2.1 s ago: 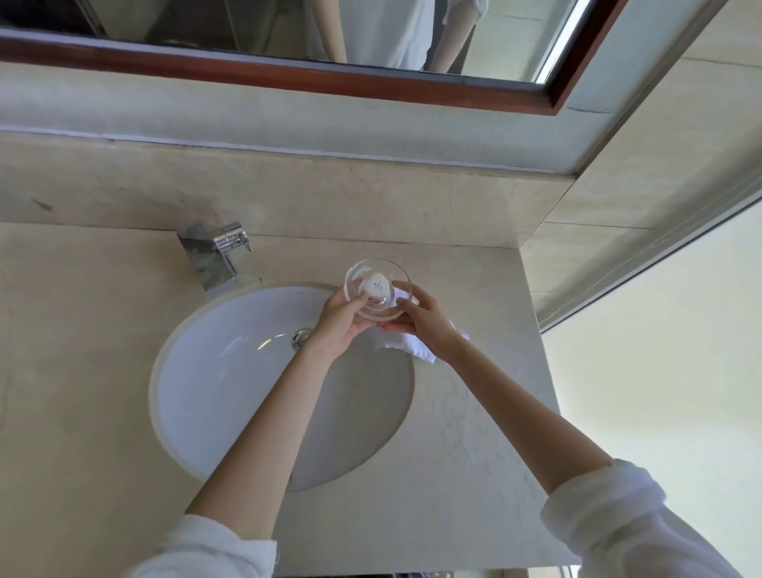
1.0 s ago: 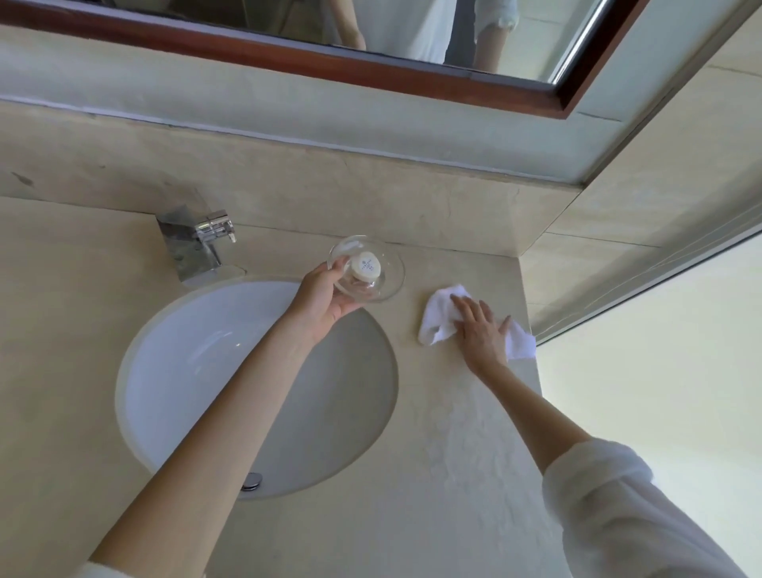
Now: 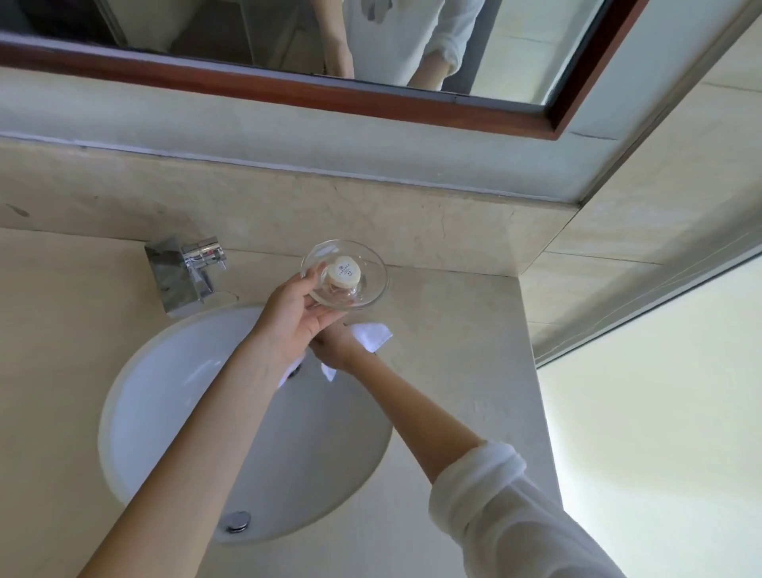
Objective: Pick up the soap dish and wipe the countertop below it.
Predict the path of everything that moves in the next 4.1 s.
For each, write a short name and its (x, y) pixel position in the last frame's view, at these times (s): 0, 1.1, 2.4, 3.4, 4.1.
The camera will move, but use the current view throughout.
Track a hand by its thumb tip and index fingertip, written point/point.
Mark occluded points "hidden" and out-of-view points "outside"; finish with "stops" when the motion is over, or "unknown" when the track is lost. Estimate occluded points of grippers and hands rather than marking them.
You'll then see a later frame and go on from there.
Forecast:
clear glass soap dish with soap: (344, 275) (420, 295) (372, 575) (457, 484) (505, 533)
white hand towel with red logo: (343, 347) (483, 322) outside (541, 448) outside
left hand: (323, 271)/(337, 265) (395, 287)/(412, 281) (344, 536)/(387, 538) (424, 450)/(450, 441) (467, 498)/(500, 495)
right hand: (314, 327)/(313, 322) (493, 322)/(473, 305) outside (571, 448)/(535, 405) outside

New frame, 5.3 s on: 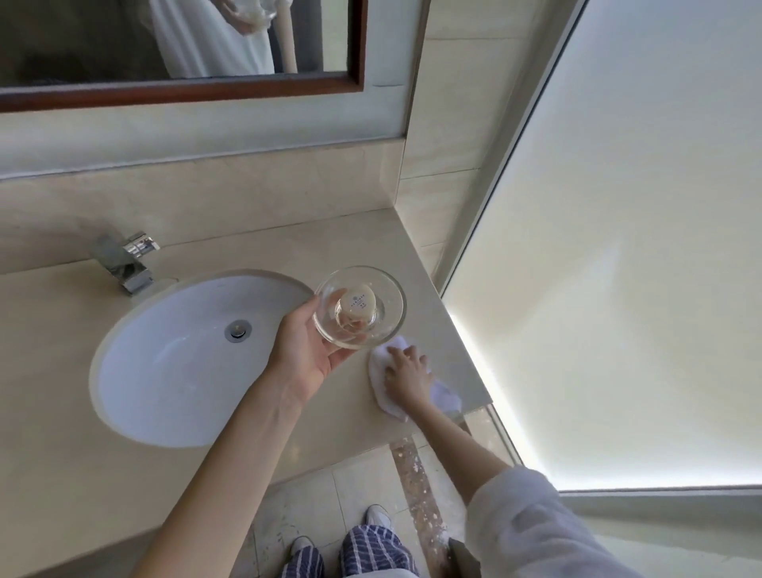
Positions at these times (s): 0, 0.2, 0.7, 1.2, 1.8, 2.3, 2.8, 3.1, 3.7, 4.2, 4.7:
clear glass soap dish with soap: (360, 307) (340, 309) (339, 297) (309, 301) (177, 358) (39, 407) outside outside outside outside outside
white hand towel with red logo: (405, 383) (341, 413) (386, 372) (375, 385) (367, 332) (274, 454) (210, 455) (215, 461) (179, 471) (119, 481) (102, 453)
left hand: (326, 292)/(351, 287) (307, 296)/(332, 290) (311, 282)/(335, 279) (276, 283)/(300, 284) (118, 362)/(156, 344) outside/(11, 397) outside outside outside outside outside
right hand: (394, 374)/(390, 353) (320, 416)/(311, 393) (381, 358)/(365, 341) (370, 381)/(345, 368) (352, 321)/(344, 310) (257, 452)/(243, 440) (219, 424)/(228, 407) (194, 447)/(221, 424) (172, 410)/(178, 428) (118, 414)/(113, 427) (76, 374)/(67, 388)

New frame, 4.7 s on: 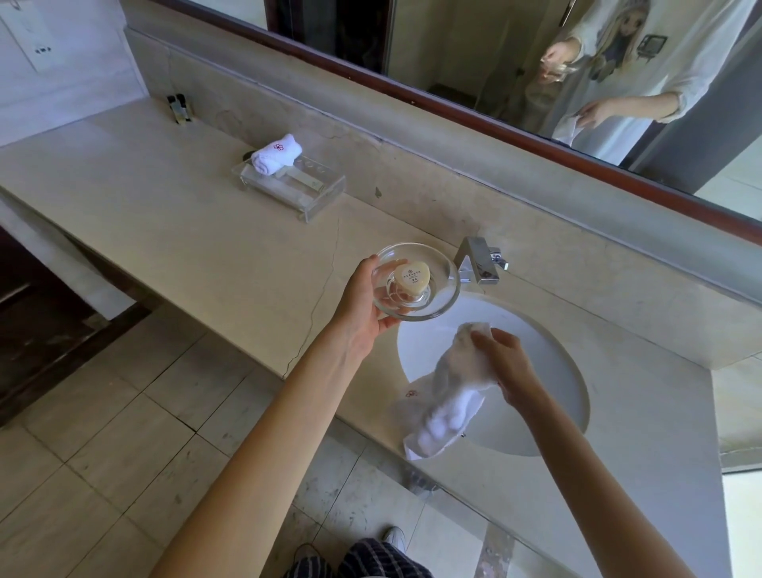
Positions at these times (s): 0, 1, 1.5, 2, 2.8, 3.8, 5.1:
clear glass soap dish with soap: (414, 281) (369, 275) (336, 217) (354, 179) (361, 168) (451, 200) (602, 309)
white hand towel with red logo: (448, 393) (386, 426) (355, 373) (330, 357) (337, 310) (447, 302) (575, 406)
left hand: (380, 256)/(407, 263) (336, 255)/(365, 260) (305, 208)/(330, 210) (328, 173)/(351, 176) (342, 162)/(364, 166) (449, 190)/(456, 197) (579, 288)/(583, 301)
right hand: (472, 335)/(462, 339) (354, 450)/(368, 426) (355, 366)/(353, 342) (327, 360)/(317, 339) (329, 308)/(321, 279) (455, 316)/(445, 293) (574, 410)/(565, 393)

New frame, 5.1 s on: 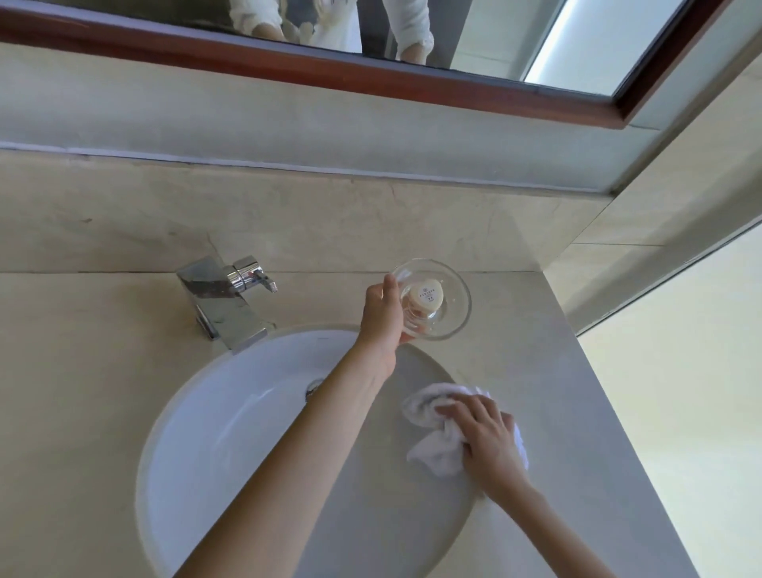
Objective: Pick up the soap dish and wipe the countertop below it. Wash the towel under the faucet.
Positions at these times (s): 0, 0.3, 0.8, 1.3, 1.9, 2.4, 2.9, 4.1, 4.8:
clear glass soap dish with soap: (430, 299) (432, 320) (468, 306) (478, 301) stops
white hand towel with red logo: (456, 429) (418, 449) (422, 442) (428, 435) (307, 417) (258, 412) (277, 393) (277, 400) (265, 396)
left hand: (387, 275)/(401, 285) (403, 302)/(410, 310) (443, 285)/(447, 298) (454, 298)/(445, 290) (290, 365)/(298, 383) (233, 372)/(248, 366) (253, 358)/(264, 343) (249, 342)/(260, 348) (234, 346)/(257, 361)
right hand: (458, 438)/(437, 414) (445, 447)/(415, 414) (436, 448)/(411, 408) (440, 437)/(413, 403) (319, 350)/(310, 306) (279, 283)/(267, 283) (286, 324)/(294, 324) (294, 355)/(288, 378) (235, 350)/(246, 362)

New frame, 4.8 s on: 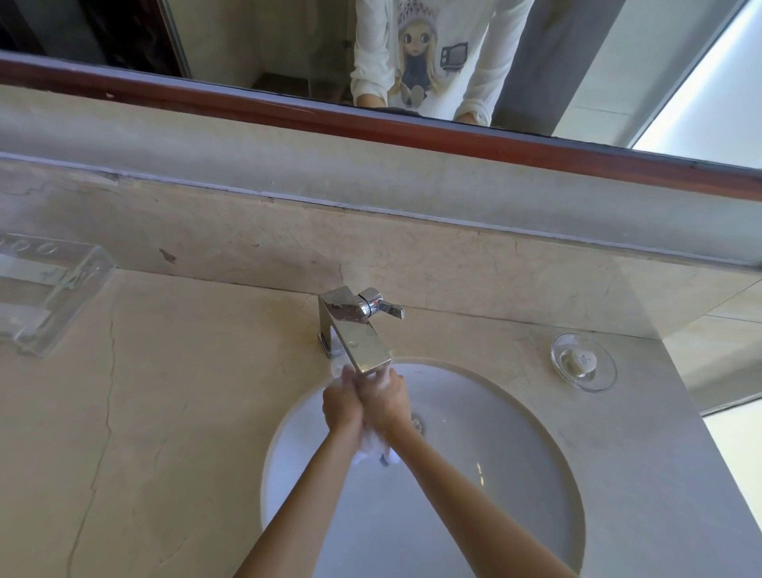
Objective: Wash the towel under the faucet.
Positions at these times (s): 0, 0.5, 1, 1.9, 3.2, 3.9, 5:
white hand towel with red logo: (371, 420) (395, 405) (381, 415) (385, 454) (400, 421) (383, 420) (378, 442)
left hand: (350, 368)/(368, 385) (374, 390)/(369, 405) (365, 369)/(364, 377) (369, 438)/(387, 446) (362, 380)/(371, 402) (352, 383)/(364, 387) (347, 386)/(363, 388)
right hand: (351, 372)/(357, 384) (384, 398)/(389, 378) (387, 368)/(380, 375) (375, 395)/(372, 396) (397, 390)/(418, 364) (395, 375)/(386, 397) (358, 382)/(365, 400)

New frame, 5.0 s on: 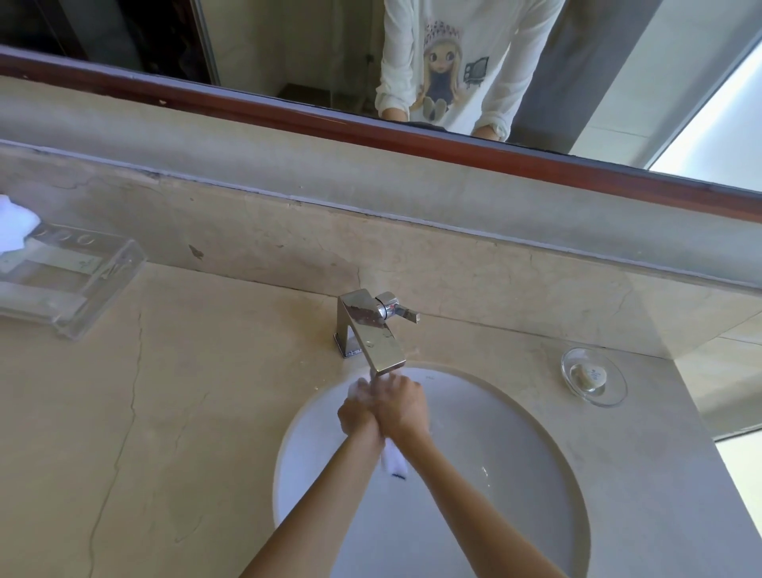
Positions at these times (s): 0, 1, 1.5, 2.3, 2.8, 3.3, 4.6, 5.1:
white hand towel with red logo: (388, 441) (380, 402) (406, 404) (409, 416) (407, 406) (391, 414) (391, 438) (394, 432)
left hand: (360, 385)/(375, 388) (373, 415)/(357, 389) (383, 386)/(373, 391) (408, 378)/(393, 374) (379, 380)/(400, 380) (367, 366)/(374, 381) (386, 419)/(389, 414) (371, 409)/(383, 419)
right hand: (371, 382)/(377, 399) (408, 385)/(398, 373) (404, 405)/(414, 392) (435, 299)/(414, 315) (416, 298)/(399, 306) (390, 369)/(384, 391) (405, 431)/(397, 419) (422, 406)/(412, 405)

